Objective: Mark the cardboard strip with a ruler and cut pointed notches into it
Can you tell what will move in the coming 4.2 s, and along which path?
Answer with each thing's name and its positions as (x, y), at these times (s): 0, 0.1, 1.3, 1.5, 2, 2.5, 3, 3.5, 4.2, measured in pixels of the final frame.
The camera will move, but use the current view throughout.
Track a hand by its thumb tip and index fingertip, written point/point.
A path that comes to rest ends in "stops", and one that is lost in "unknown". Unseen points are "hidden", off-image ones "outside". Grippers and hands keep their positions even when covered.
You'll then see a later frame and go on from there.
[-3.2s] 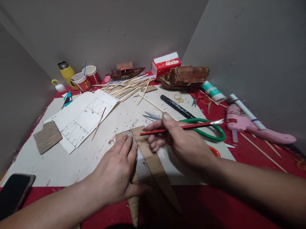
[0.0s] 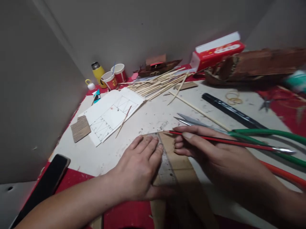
left hand: (176, 195)/(164, 146) (175, 193)/(164, 146) (170, 183)/(165, 146) (170, 183)/(165, 146) (172, 183)/(165, 145) (169, 177)/(164, 146) (167, 168)/(166, 145) (167, 168)/(164, 146) (161, 159)/(161, 147)

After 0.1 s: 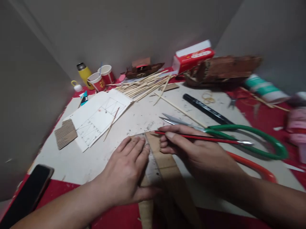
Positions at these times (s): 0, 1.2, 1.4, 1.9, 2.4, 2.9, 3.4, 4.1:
metal ruler: (155, 178) (158, 182) (157, 182) (158, 183) (159, 184) (160, 184) (159, 184) (153, 183)
left hand: (162, 191)/(152, 146) (158, 183)/(152, 146) (158, 183)/(153, 146) (159, 182)/(153, 145) (157, 176)/(152, 146) (155, 168)/(153, 145) (155, 167)/(152, 146) (149, 159)/(149, 147)

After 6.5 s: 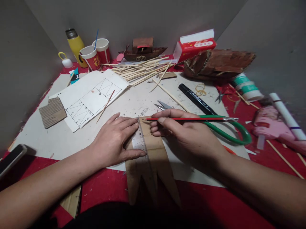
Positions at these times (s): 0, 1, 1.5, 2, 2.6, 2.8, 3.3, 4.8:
red pencil: (190, 119) hidden hidden (196, 120) (198, 126) (196, 125) (195, 127) (211, 128)

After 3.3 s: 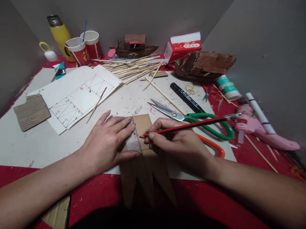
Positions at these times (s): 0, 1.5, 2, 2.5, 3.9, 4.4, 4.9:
red pencil: (190, 125) (205, 125) (184, 122) (183, 123) (187, 128) (190, 134) (190, 134)
metal ruler: (139, 157) (137, 160) (137, 164) (136, 164) (136, 159) stops
right hand: (149, 136)/(150, 136) (153, 131)/(154, 130) (151, 135)/(152, 134) (151, 134)/(154, 135) (149, 136)/(149, 137) (149, 137)/(150, 141) (150, 137)/(149, 141)

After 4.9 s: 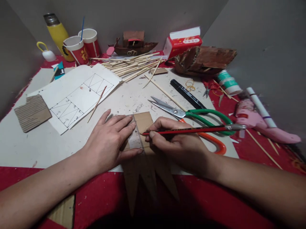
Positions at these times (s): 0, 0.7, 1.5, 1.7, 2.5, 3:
red pencil: (192, 130) (192, 130) (193, 132) (194, 132) (222, 136) (200, 139)
right hand: (151, 134)/(151, 138) (151, 134)/(152, 138) (152, 135)/(151, 139) (153, 134)/(152, 139) (163, 116)/(155, 117) (167, 112)/(156, 107)

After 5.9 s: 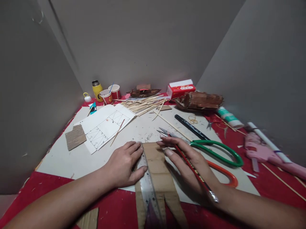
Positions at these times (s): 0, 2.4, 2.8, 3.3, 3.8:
red pencil: (192, 168) (234, 179) (185, 159) (185, 158) (188, 158)
left hand: (146, 168)/(145, 149) (146, 168)/(146, 150) (145, 168)/(146, 150) (144, 168)/(146, 150) (143, 163)/(144, 143)
right hand: (166, 148)/(161, 140) (191, 157)/(168, 154) (166, 148)/(160, 141) (167, 150)/(161, 141) (168, 149)/(163, 140)

